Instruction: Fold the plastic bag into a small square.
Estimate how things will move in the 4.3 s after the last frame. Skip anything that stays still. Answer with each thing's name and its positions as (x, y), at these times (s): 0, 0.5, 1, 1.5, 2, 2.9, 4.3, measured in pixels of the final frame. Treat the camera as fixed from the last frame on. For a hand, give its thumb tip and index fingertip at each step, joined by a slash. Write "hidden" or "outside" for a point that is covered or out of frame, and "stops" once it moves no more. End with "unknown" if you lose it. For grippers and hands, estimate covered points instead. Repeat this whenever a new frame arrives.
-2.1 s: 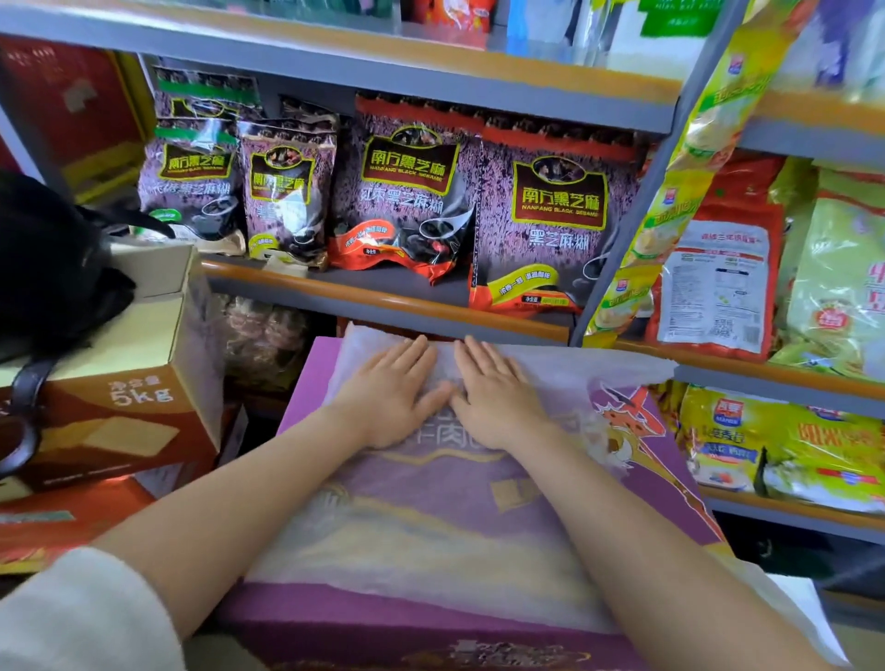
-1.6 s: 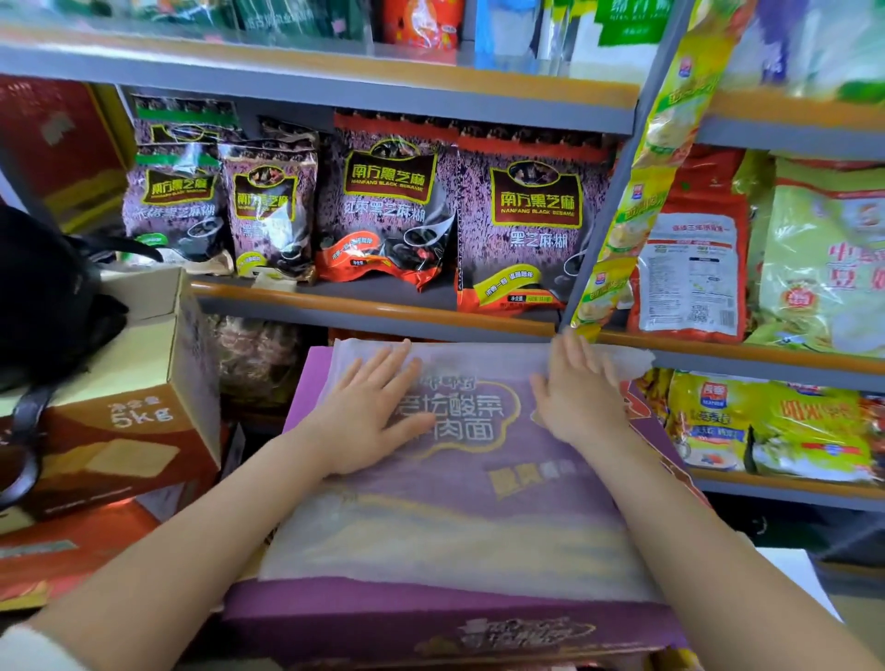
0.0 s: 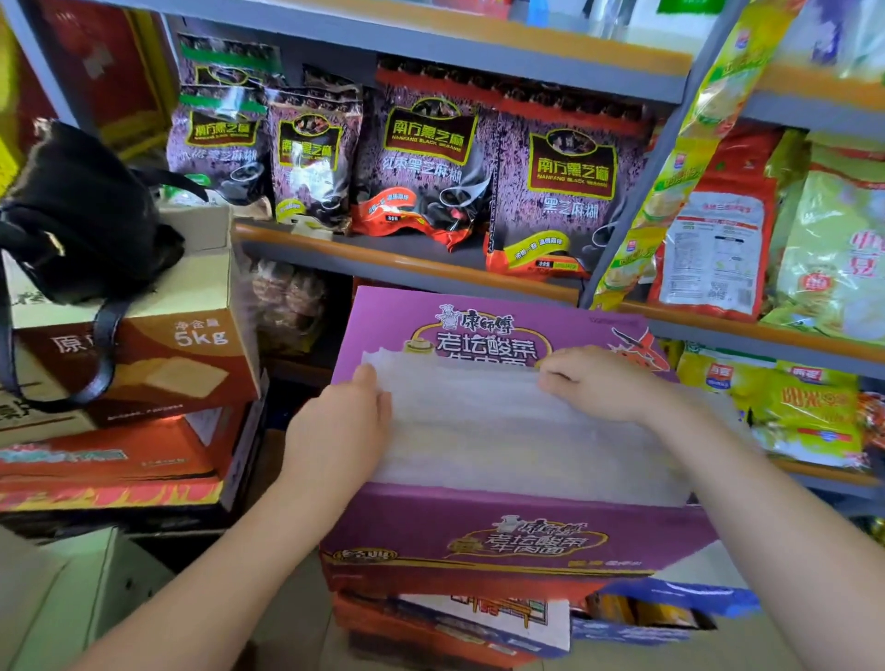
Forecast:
translucent white plastic bag: (519, 429) (523, 423) (525, 423) (530, 419) (537, 414) (526, 414) (539, 415)
left hand: (379, 388)/(362, 382) (500, 429)/(467, 358) (484, 394)/(442, 353) (496, 411)/(471, 346) (498, 443)/(450, 337) (628, 428)/(573, 366) (424, 327)/(410, 309)
right hand: (539, 375)/(566, 392) (520, 376)/(534, 372) (526, 389)/(535, 382) (539, 369)/(551, 378) (466, 390)/(472, 351) (668, 371)/(675, 376) (561, 356)/(549, 335)

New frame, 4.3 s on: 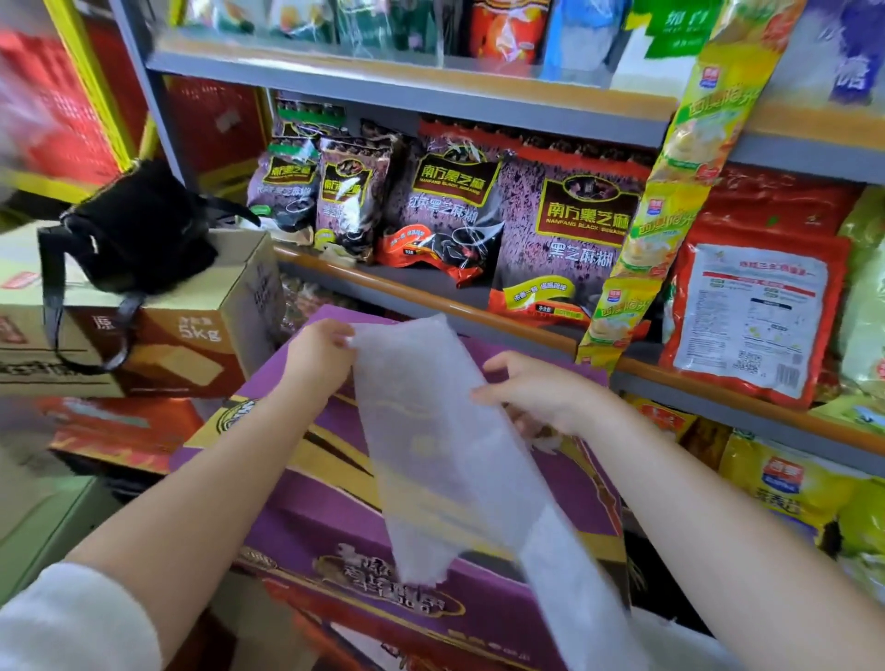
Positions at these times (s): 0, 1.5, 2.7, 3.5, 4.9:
translucent white plastic bag: (449, 457) (460, 462) (482, 448) (474, 431) (475, 434)
left hand: (352, 347)/(348, 330) (410, 560)/(424, 460) (396, 512)/(406, 504) (419, 416)/(427, 382) (490, 472)/(457, 392)
right hand: (467, 396)/(478, 374) (503, 475)/(495, 470) (509, 433)/(486, 422) (526, 369)/(543, 377) (476, 381)/(493, 343)

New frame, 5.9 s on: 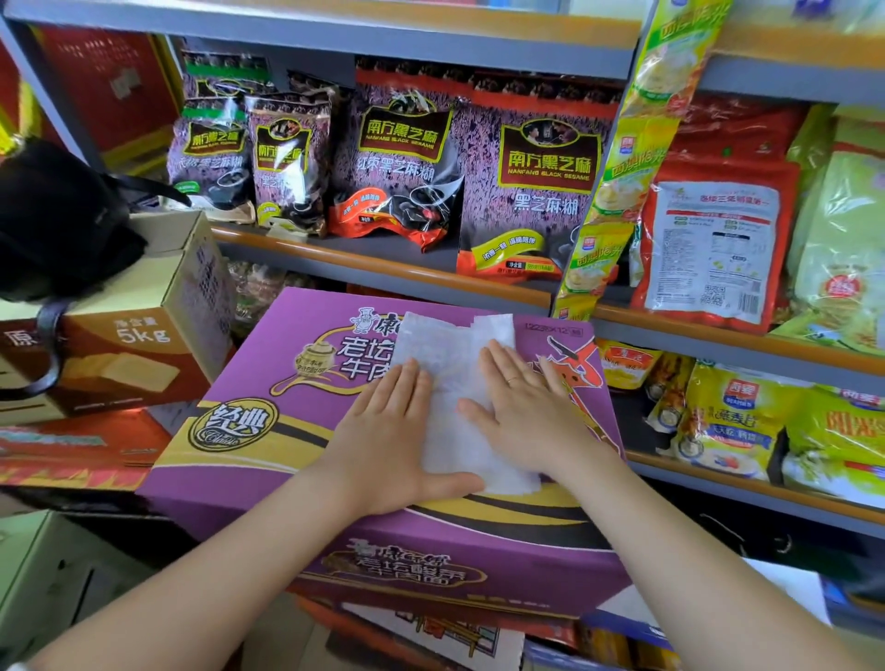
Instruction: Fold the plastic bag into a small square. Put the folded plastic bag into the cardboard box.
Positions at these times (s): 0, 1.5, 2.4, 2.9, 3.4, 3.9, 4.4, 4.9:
translucent white plastic bag: (459, 404) (444, 458) (462, 427) (473, 425) (442, 428) (471, 443) (458, 431) (447, 471)
left hand: (478, 484)/(429, 359) (389, 487)/(388, 495) (406, 407)/(387, 406) (438, 439)/(444, 406) (423, 461)/(443, 373) (496, 421)/(487, 357) (439, 461)/(440, 369) (399, 545)/(441, 417)
right hand: (463, 396)/(484, 343) (509, 564)/(474, 465) (516, 416)/(543, 445) (513, 418)/(526, 358) (446, 410)/(461, 356) (465, 428)/(481, 369) (482, 416)/(491, 361) (462, 581)/(475, 420)

